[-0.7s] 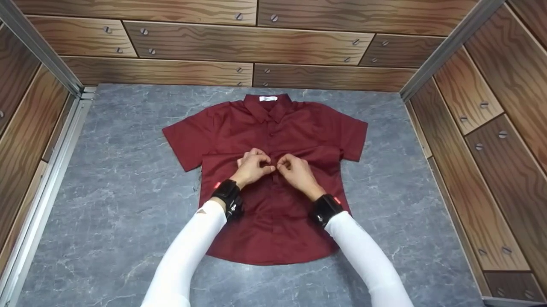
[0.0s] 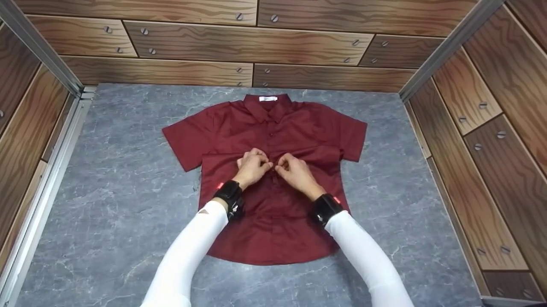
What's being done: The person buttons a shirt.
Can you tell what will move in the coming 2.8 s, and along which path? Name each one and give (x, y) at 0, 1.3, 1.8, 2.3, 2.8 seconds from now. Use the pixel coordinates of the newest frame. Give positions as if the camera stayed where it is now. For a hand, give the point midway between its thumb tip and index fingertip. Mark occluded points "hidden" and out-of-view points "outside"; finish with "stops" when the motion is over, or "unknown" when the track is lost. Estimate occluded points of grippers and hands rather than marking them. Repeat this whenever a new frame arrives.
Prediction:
left hand: (279, 169) (271, 148) (269, 150) (253, 157) unknown
right hand: (286, 170) (277, 202) (294, 161) (298, 175) (306, 156)

